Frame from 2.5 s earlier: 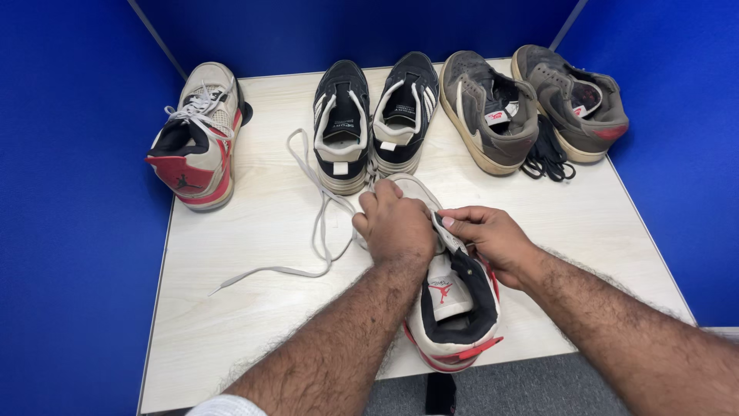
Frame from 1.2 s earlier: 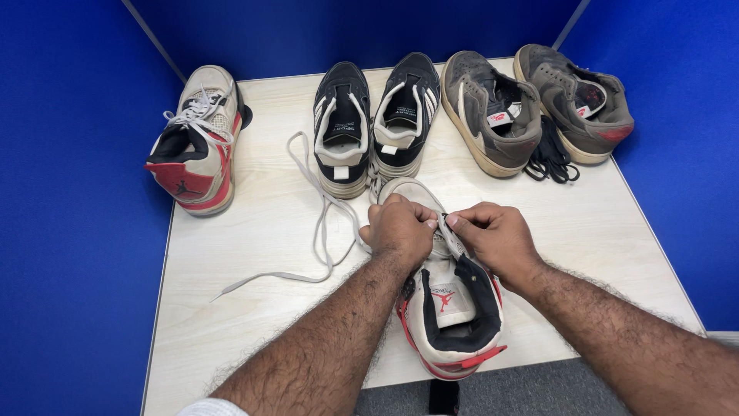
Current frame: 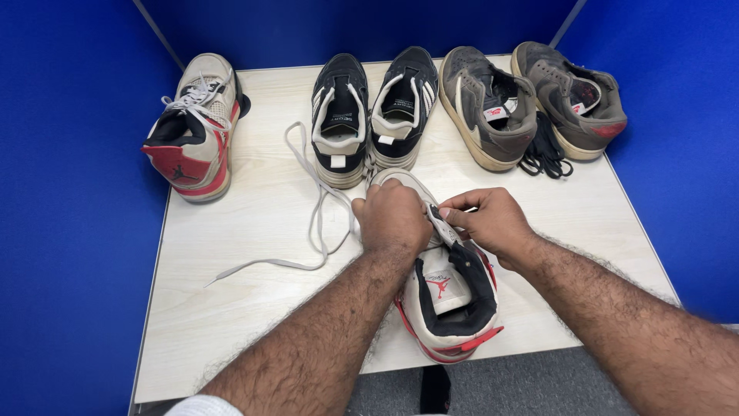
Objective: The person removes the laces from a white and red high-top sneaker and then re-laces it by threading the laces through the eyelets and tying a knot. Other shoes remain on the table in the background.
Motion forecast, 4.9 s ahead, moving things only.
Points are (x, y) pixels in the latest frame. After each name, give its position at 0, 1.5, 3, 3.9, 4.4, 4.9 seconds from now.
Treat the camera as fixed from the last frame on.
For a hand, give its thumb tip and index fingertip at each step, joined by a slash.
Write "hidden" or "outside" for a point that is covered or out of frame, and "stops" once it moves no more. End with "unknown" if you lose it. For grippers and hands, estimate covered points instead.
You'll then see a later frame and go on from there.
white and red high-top sneaker: (441, 268) (445, 255) (422, 274) (416, 262) (442, 271) (446, 270)
white shoelace: (320, 231) (319, 231) (309, 228) (308, 195) (315, 210) (318, 217)
left hand: (423, 223)/(416, 219) (434, 216)/(423, 201) (433, 234)/(424, 215) (380, 218)/(392, 199) (404, 214)/(393, 215) (398, 228)/(399, 201)
right hand: (442, 214)/(439, 214) (491, 226)/(500, 230) (479, 233)/(476, 225) (425, 210)/(428, 206) (444, 220)/(444, 213) (448, 219)/(446, 212)

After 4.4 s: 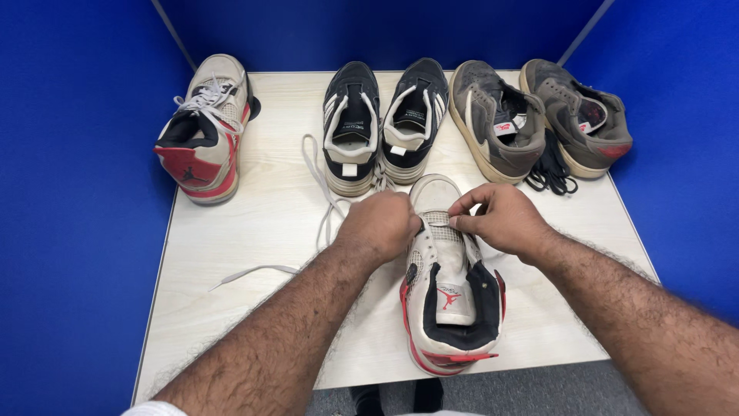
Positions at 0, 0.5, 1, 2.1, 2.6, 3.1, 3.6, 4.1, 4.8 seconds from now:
white and red high-top sneaker: (449, 277) (453, 277) (458, 275) (448, 275) (448, 290) (434, 313) (483, 366) stops
white shoelace: (327, 217) (329, 224) (332, 221) (445, 211) (438, 219) (436, 216) (405, 207) (384, 180) (508, 208)
left hand: (414, 221)/(403, 222) (409, 234)/(410, 208) (420, 213)/(409, 217) (411, 230)/(394, 179) (430, 234)/(405, 201) (413, 240)/(377, 191) (235, 235)/(183, 248) (247, 193)/(242, 193) (441, 121)/(449, 136)
right hand: (453, 227)/(453, 220) (457, 225)/(455, 219) (463, 228)/(452, 218) (584, 212)/(587, 212) (475, 222)/(474, 211) (577, 207)/(585, 211) (573, 214)/(596, 191) (561, 203)/(572, 228) (578, 109)/(581, 82)

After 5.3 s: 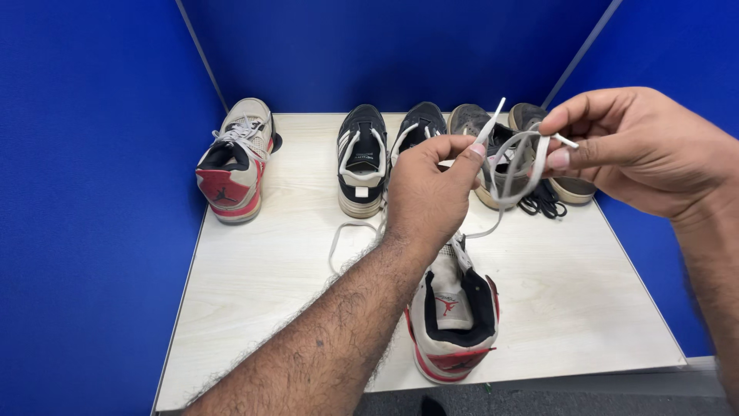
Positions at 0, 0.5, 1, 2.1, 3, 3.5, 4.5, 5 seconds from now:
white and red high-top sneaker: (448, 294) (448, 294) (448, 294) (448, 294) (448, 294) (454, 288) (287, 263) (283, 268)
white shoelace: (501, 202) (470, 189) (391, 233) (382, 237) (486, 232) (475, 142) (493, 227) (480, 246)
left hand: (478, 151)/(483, 151) (453, 135)/(458, 137) (505, 153)/(501, 154) (495, 159)/(481, 175) (492, 156)/(494, 173) (454, 309)/(401, 224) (231, 228)/(241, 225) (233, 235)/(246, 228)
right hand: (558, 149)/(546, 130) (557, 138)/(535, 143) (524, 111)/(504, 122) (503, 142)/(494, 159) (484, 168)/(484, 194) (699, 43)/(676, 47) (539, 206)/(544, 214) (628, 197)/(637, 206)

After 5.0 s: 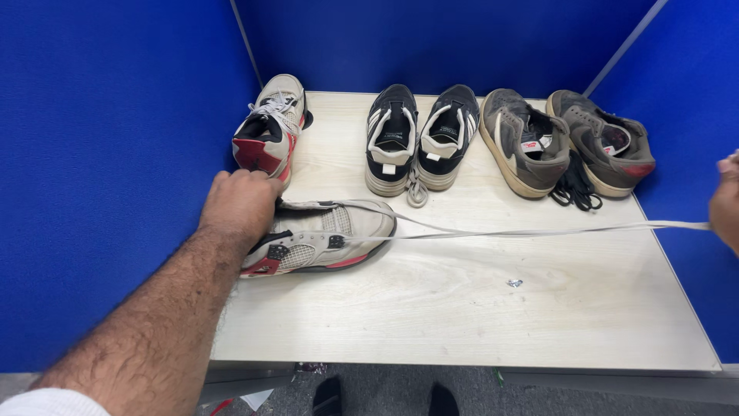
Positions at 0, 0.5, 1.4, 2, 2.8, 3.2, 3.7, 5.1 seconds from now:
white and red high-top sneaker: (312, 238) (312, 230) (315, 232) (298, 229) (348, 247) (468, 304) (465, 297) (474, 294)
white shoelace: (508, 233) (479, 237) (434, 236) (505, 228) (516, 239) (503, 226) (562, 239) (500, 215)
left hand: (264, 202)/(276, 197) (332, 251)/(316, 226) (324, 251)/(321, 213) (319, 238)/(287, 202) (364, 246)/(328, 229) (460, 256)/(407, 241) (425, 253)/(393, 257) (376, 156)/(354, 184)
right hand: (679, 190)/(688, 201) (395, 272)/(396, 268) (439, 239)/(437, 240) (664, 141)/(658, 152) (623, 169)/(625, 178) (512, 227)/(526, 238) (473, 216)/(473, 224) (549, 176)/(558, 171)

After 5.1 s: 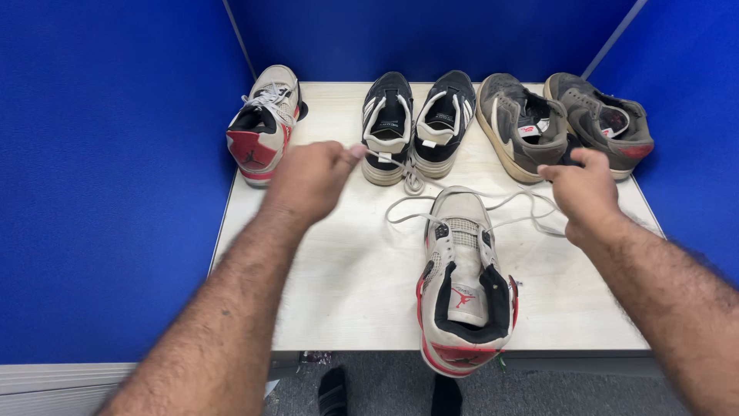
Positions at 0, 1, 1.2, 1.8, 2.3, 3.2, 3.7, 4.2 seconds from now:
white shoelace: (491, 203) (512, 222) (474, 222) (524, 202) (524, 199) (521, 198) stops
left hand: (364, 147)/(345, 175) (484, 198)/(458, 221) (464, 253)/(442, 244) (429, 240)/(439, 235) (450, 247)/(446, 232) (439, 230)/(439, 234) stops
right hand: (541, 163)/(550, 158) (507, 188)/(502, 183) (480, 224)/(479, 221) (455, 242)/(460, 242) (456, 238)/(461, 242) (456, 239)/(461, 239) (457, 240)/(461, 243) (459, 239)/(461, 237)

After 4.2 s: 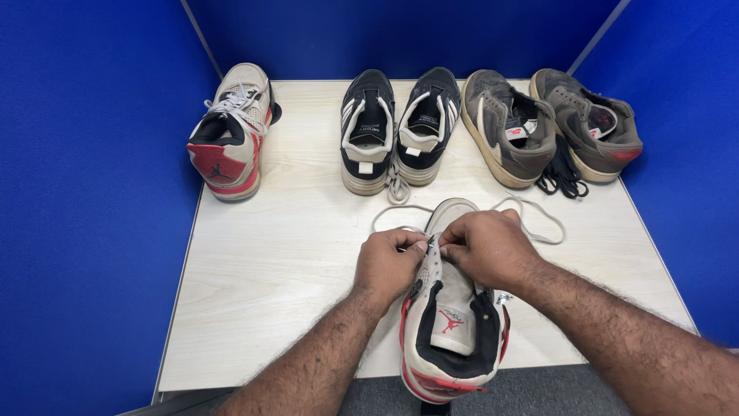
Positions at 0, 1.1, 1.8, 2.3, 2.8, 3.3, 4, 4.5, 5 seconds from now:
white and red high-top sneaker: (451, 299) (454, 300) (457, 304) (484, 298) (480, 306) (477, 308) (478, 310) (481, 345) (481, 345)
white shoelace: (506, 203) (433, 235) (456, 248) (384, 238) (445, 253) (446, 254) (422, 240) (429, 246) (383, 320)
left hand: (424, 245)/(425, 243) (390, 219)/(393, 221) (434, 250)/(426, 250) (241, 233)/(240, 239) (438, 266)/(430, 259) (426, 253)/(423, 271) (360, 156)/(381, 164) (420, 220)/(418, 206) (458, 207)/(443, 237)
right hand: (444, 254)/(446, 250) (453, 261)/(464, 229) (483, 273)/(503, 277) (507, 258)/(518, 261) (484, 256)/(498, 243) (484, 253)/(494, 238) (479, 259)/(491, 241) (502, 158)/(479, 183) (402, 267)/(389, 280)

